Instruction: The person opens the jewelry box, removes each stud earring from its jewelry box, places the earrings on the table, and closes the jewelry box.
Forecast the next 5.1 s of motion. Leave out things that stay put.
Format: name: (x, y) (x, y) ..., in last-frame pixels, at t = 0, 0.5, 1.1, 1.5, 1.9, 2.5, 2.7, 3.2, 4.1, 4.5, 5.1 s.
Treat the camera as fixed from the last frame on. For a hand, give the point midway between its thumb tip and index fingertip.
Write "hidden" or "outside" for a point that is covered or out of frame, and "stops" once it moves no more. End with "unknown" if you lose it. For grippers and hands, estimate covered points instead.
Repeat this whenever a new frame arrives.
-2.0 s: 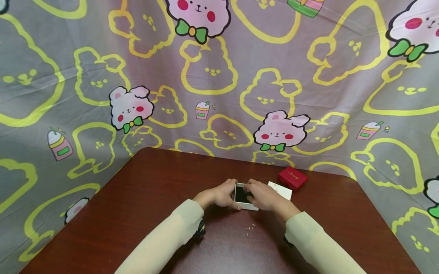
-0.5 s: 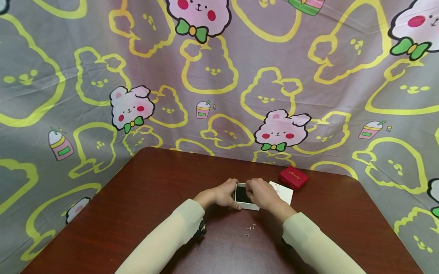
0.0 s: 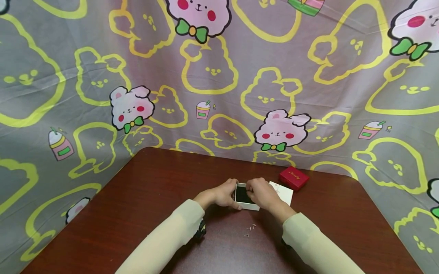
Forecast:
right hand: (248, 193) (248, 194) (249, 194) (250, 194) (250, 193) (251, 193) (252, 193) (253, 191) (257, 194) stops

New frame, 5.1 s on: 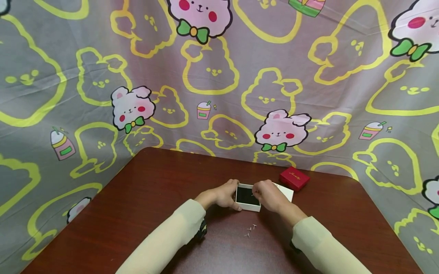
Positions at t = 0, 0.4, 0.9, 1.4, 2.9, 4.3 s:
small silver stud earring: (252, 195) (253, 195) (255, 194) (256, 194) (255, 201) (251, 212)
right hand: (257, 196) (257, 197) (260, 195) (259, 196) (257, 203) (252, 213)

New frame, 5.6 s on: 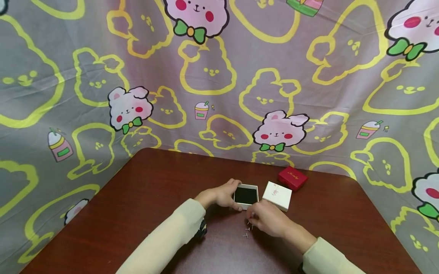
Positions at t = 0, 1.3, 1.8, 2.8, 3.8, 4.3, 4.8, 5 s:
right hand: (248, 222) (253, 210) (256, 205) (264, 195) (270, 193) stops

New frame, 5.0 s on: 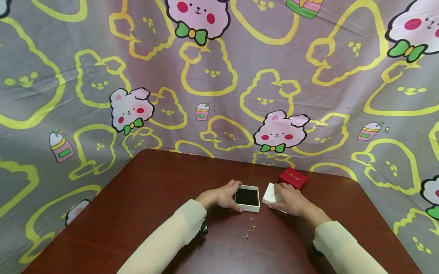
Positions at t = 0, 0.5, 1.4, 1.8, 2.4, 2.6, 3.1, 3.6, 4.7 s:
white jewelry box lid: (275, 197) (275, 195) (271, 193) (269, 194) (267, 195) (266, 195) (265, 196) (263, 197) (261, 196)
right hand: (271, 197) (271, 193) (266, 192) (265, 193) (263, 194) (262, 194) (262, 195) (259, 196) (256, 196)

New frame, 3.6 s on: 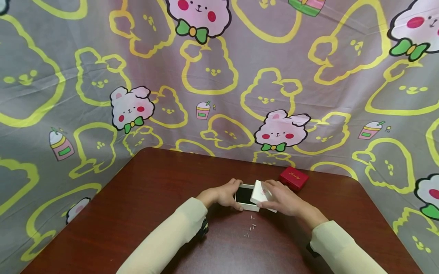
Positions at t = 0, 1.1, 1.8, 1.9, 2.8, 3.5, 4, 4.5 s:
white jewelry box lid: (263, 196) (262, 195) (255, 191) (254, 192) (249, 193) stops
right hand: (260, 195) (257, 195) (251, 192) (249, 192) (243, 193) (242, 195) (247, 195) (249, 198)

